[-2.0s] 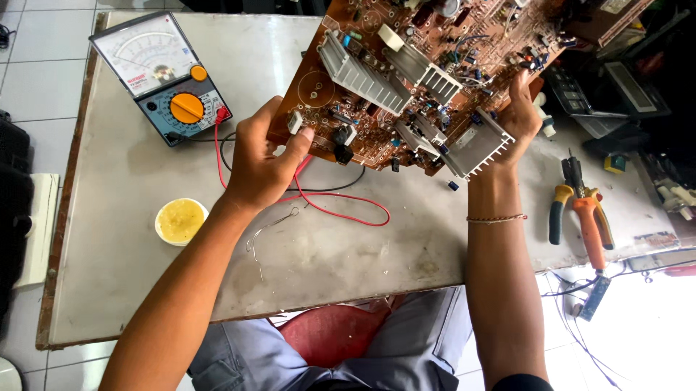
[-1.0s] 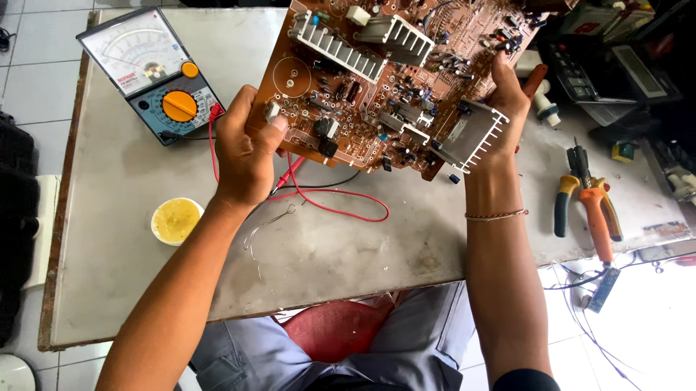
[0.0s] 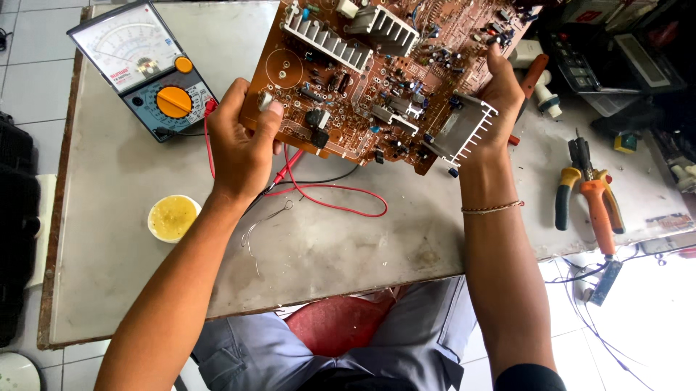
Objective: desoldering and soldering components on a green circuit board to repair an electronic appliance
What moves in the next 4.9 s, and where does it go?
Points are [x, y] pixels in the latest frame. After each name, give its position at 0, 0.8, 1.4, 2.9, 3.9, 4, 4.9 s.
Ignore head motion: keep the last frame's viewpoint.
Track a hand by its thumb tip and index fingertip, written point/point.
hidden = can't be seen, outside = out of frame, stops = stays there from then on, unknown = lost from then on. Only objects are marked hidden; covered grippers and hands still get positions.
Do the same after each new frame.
large green and brown circuit board: [394, 54] [406, 52] [408, 48] [401, 44] [413, 29] [411, 29] [396, 11]
left hand: [275, 106]/[259, 123] [315, 129]/[273, 101] [310, 118]/[274, 92] [320, 133]/[268, 109] [314, 134]/[262, 104] [313, 135]/[261, 105] [317, 135]/[269, 108]
right hand: [490, 46]/[471, 39] [512, 55]/[502, 44] [508, 56]/[519, 23] [502, 64]/[488, 43] [504, 70]/[516, 33] [506, 71]/[523, 34] [482, 77]/[481, 53]

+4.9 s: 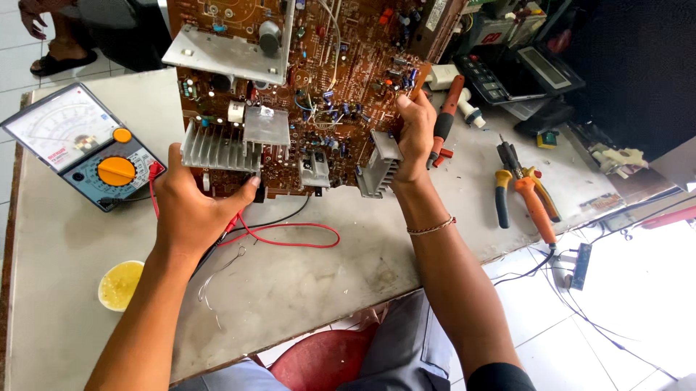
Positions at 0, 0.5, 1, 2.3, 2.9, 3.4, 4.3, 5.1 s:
large green and brown circuit board: [304, 60] [311, 54] [322, 55] [327, 60] [359, 228] [318, 246] [321, 228] [316, 227]
left hand: [253, 177]/[203, 160] [256, 176]/[202, 163] [259, 181]/[206, 168] [259, 187]/[205, 171] [256, 184]/[234, 177] [227, 158]/[233, 162] [225, 155]/[230, 166] [198, 168]/[226, 153]
right hand: [395, 103]/[394, 82] [402, 103]/[394, 72] [410, 90]/[396, 65] [420, 92]/[418, 67] [418, 224]/[400, 201] [384, 240]/[372, 235] [381, 212]/[372, 208] [382, 227]/[374, 215]

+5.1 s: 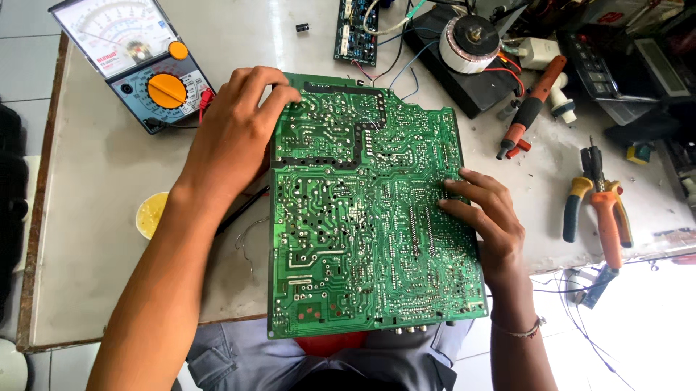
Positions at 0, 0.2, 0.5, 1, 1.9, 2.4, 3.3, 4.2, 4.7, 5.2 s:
large green and brown circuit board: [374, 203] [372, 201] [370, 202] [366, 203] [366, 211] [377, 207] [372, 207] [372, 204] [368, 200] [374, 176]
orange soldering iron: [605, 209] [605, 209] [605, 209] [605, 209] [605, 209] [612, 210] [656, 234] [523, 203] [528, 212] [523, 233]
left hand: [255, 108]/[290, 96] [270, 109]/[295, 94] [250, 117]/[294, 106] [283, 208]/[296, 190] [288, 354]/[284, 276] [295, 350]/[289, 277] [292, 342]/[284, 277] [297, 342]/[283, 272] [270, 314]/[265, 255] [258, 247]/[256, 185]
right hand: [450, 219]/[442, 204] [450, 228]/[457, 205] [467, 235]/[469, 216] [477, 233]/[473, 220] [604, 288]/[593, 287] [628, 266]/[622, 267] [659, 270]/[664, 259] [534, 226]/[546, 219] [541, 230]/[548, 226] [536, 262]/[545, 260]

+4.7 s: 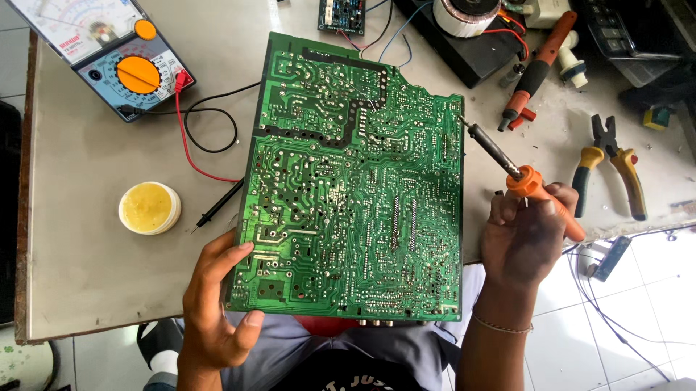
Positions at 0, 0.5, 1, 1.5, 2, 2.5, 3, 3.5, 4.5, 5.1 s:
large green and brown circuit board: [353, 182] [361, 155] [354, 150] [355, 157] [355, 157] [339, 165] [378, 171] [480, 165] [413, 143] [395, 145]
orange soldering iron: [526, 184] [518, 198] [525, 181] [528, 226] [563, 223] [595, 230] [521, 259] [655, 218] [603, 185] [559, 197]
left hand: [255, 307]/[247, 247] [241, 239]/[234, 175] [242, 235]/[215, 186] [203, 247]/[180, 227] [203, 211]/[200, 187] [226, 217]/[235, 162] [321, 228]/[312, 179] [386, 254]/[382, 191] [325, 227]/[329, 223] [247, 299]/[254, 291]
right hand: [541, 202]/[549, 197] [535, 237]/[545, 234] [547, 209]/[552, 204] [534, 255]/[556, 244] [566, 245]/[591, 239] [585, 253]/[613, 250] [511, 280]/[540, 281] [641, 241]/[658, 246] [593, 211]/[613, 213] [543, 221]/[564, 227]

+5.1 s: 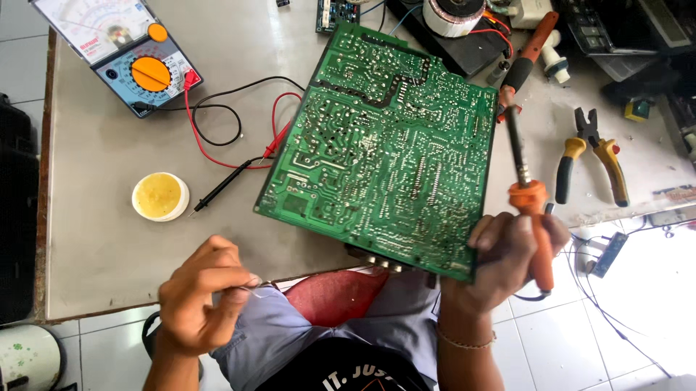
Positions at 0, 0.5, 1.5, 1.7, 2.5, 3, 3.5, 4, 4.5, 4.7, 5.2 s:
large green and brown circuit board: [386, 150] [356, 135] stops
orange soldering iron: [527, 197] [447, 230] [443, 206] [450, 203] [425, 192] [474, 229] [436, 253] [435, 255] [439, 250] [438, 250] [438, 238]
thin silver solder wire: [250, 290] [343, 255] [380, 233] [376, 228] [309, 216] [290, 165] [284, 163] [287, 166] [284, 162] [283, 160] [286, 165]
left hand: [247, 286]/[254, 279] [329, 248]/[341, 230] [369, 235]/[372, 224] [358, 225]/[360, 220] [336, 234]/[283, 214] [326, 183]/[275, 180] [324, 179]/[269, 170] [326, 176]/[270, 170] [325, 175]/[269, 168] [323, 176]/[269, 170] [328, 178]/[280, 180]
right hand: [519, 221]/[537, 226] [445, 254]/[465, 272] [403, 245]/[403, 240] [406, 241]/[412, 236] [390, 222]/[399, 224] [515, 270]/[492, 257] [447, 270]/[461, 263] [453, 268]/[464, 264] [458, 260]/[466, 257] [458, 257]/[466, 255] [459, 245]/[467, 245]

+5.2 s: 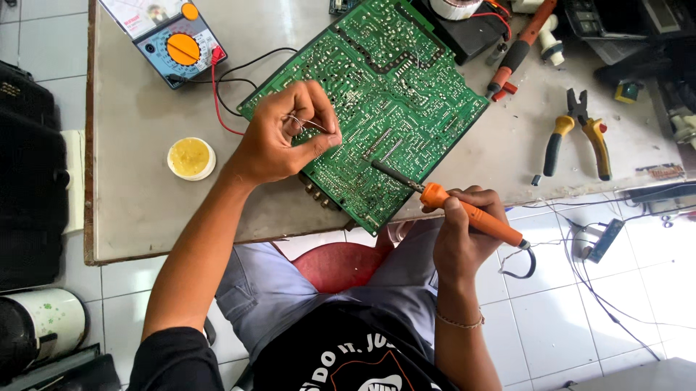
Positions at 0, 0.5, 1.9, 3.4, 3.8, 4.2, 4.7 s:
thin silver solder wire: [308, 122] [318, 133] [317, 138] [322, 142] [338, 136] [337, 142] [334, 141]
left hand: [342, 134]/[303, 134] [348, 148]/[308, 143] [344, 144]/[306, 148] [348, 151]/[307, 154] [359, 147]/[323, 143] [355, 152]/[319, 150] [355, 149]/[318, 149]

